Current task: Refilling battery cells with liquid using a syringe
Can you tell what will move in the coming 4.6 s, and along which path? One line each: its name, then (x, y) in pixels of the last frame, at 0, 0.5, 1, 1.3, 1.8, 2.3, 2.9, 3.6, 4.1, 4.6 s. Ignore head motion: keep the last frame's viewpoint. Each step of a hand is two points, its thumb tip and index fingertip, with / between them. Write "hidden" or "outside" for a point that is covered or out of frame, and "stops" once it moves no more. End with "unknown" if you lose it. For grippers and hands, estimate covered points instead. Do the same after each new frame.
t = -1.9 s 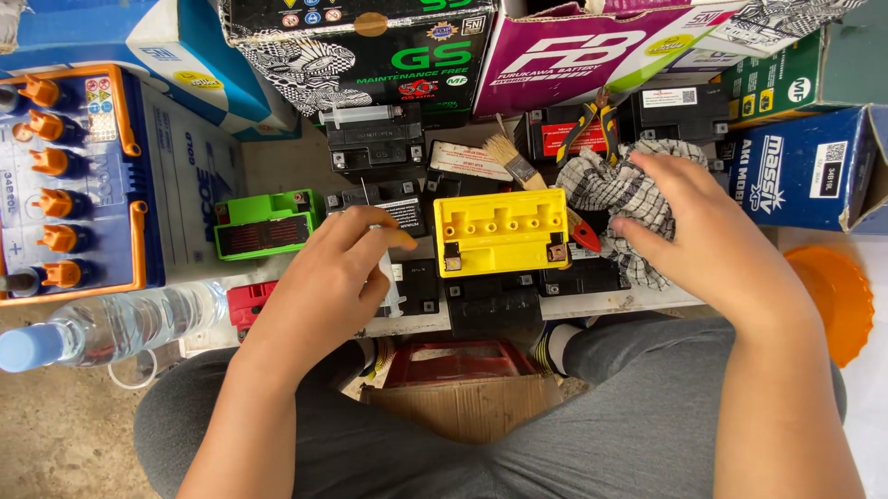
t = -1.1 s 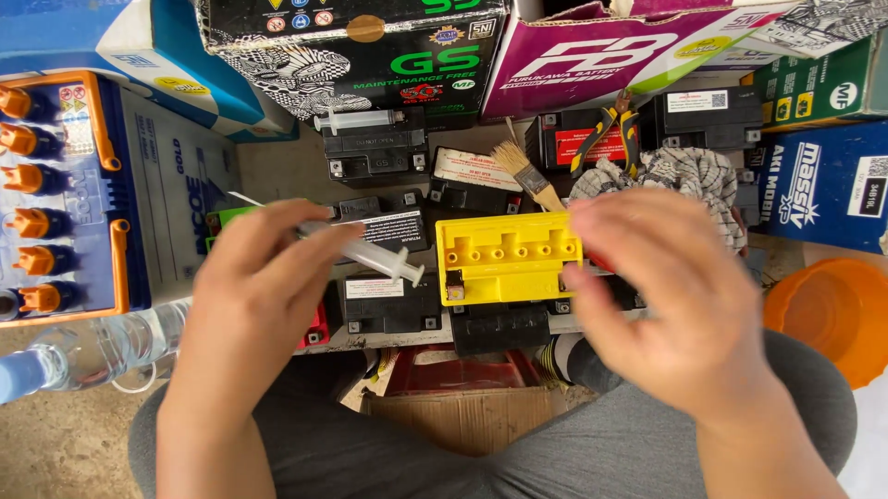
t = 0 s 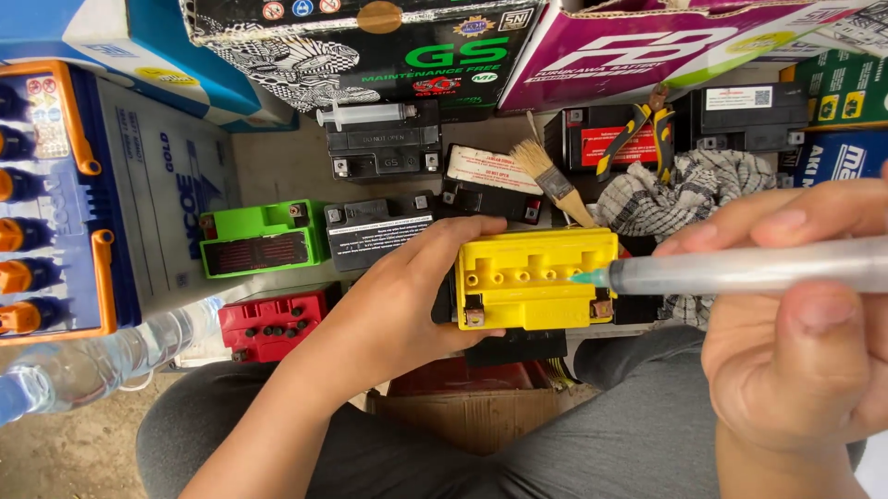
clear syringe with green needle hub: (756, 270) (716, 310) (674, 338) (634, 384) (629, 356) (636, 367) (669, 337) (650, 345) (667, 347) (643, 371)
left hand: (488, 340)/(495, 218) (477, 341)/(497, 246) stops
right hand: (822, 295)/(815, 220) (754, 345)/(811, 244) (688, 365)/(757, 290) (651, 403)/(698, 374) (638, 384)/(682, 325) (648, 401)/(710, 350) (695, 361)/(755, 305) (667, 367)/(716, 315) (690, 369)/(747, 314) (658, 407)/(720, 358)

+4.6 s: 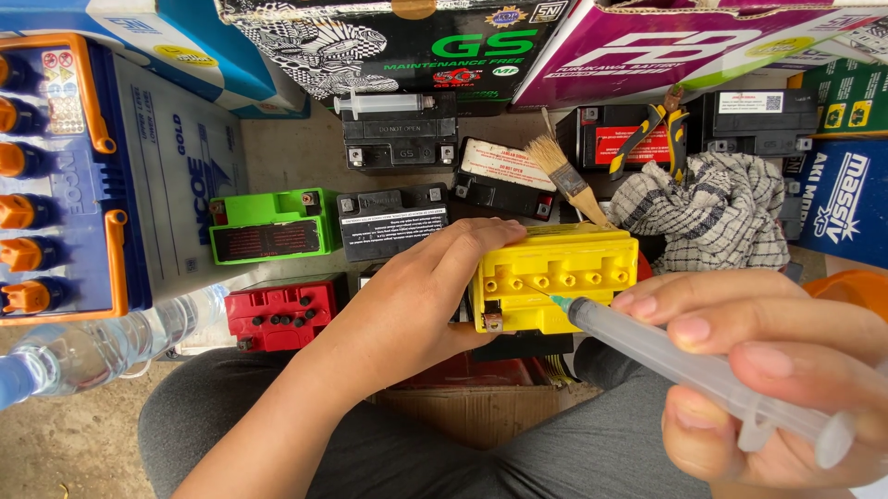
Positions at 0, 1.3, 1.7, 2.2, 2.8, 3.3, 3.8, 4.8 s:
clear syringe with green needle hub: (677, 363) (687, 354) (659, 363) (684, 350) (693, 356) (705, 359) (646, 377) (620, 366)
right hand: (689, 399)/(761, 351) (704, 381)/(763, 326) (666, 393)/(730, 359) (698, 381)/(752, 327) (715, 385)/(773, 336) (727, 390)/(800, 349) (652, 407)/(701, 379) (615, 398)/(657, 372)

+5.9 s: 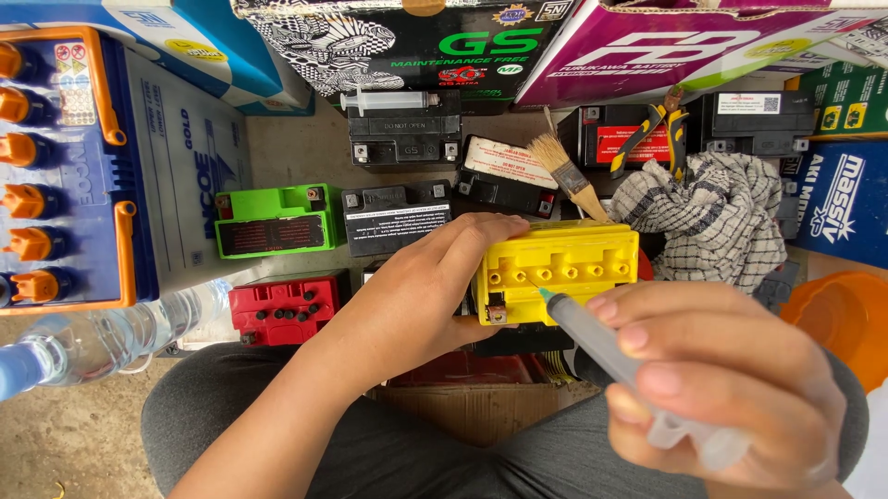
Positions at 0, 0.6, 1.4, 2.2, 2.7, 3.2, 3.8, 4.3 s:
clear syringe with green needle hub: (617, 360) (757, 338) (685, 334) (736, 333) (697, 339) (713, 333) (677, 344) (740, 329)
right hand: (615, 386)/(659, 367) (795, 378)/(860, 327) (697, 358)/(736, 317) (762, 363)/(823, 316) (705, 368)/(758, 323) (729, 354)/(780, 311) (683, 374)/(733, 340) (769, 356)/(819, 307)

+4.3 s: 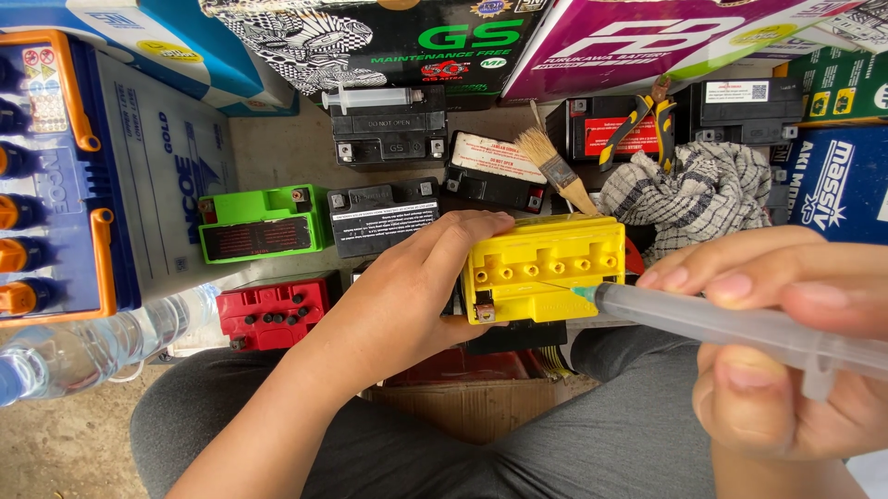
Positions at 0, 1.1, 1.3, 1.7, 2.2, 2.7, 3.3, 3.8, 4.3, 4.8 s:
clear syringe with green needle hub: (721, 324) (675, 323) (723, 319) (668, 326) (627, 336) (720, 312) (706, 328) (703, 340) (647, 331) (700, 342)
right hand: (752, 351)/(800, 300) (692, 347)/(733, 306) (751, 343)/(799, 295) (687, 347)/(729, 307) (635, 362)/(668, 326) (740, 334)/(796, 291) (723, 347)/(768, 309) (720, 361)/(770, 323) (660, 353)/(694, 316) (720, 367)/(778, 331)

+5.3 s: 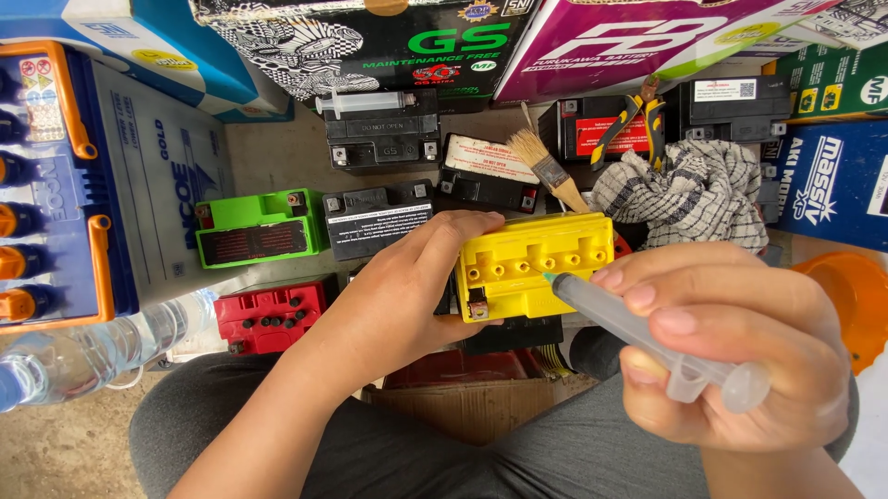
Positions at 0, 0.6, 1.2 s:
clear syringe with green needle hub: (631, 330) (631, 310) (623, 296)
right hand: (637, 351)/(663, 320) (640, 326)/(668, 297) (627, 313)/(656, 277)

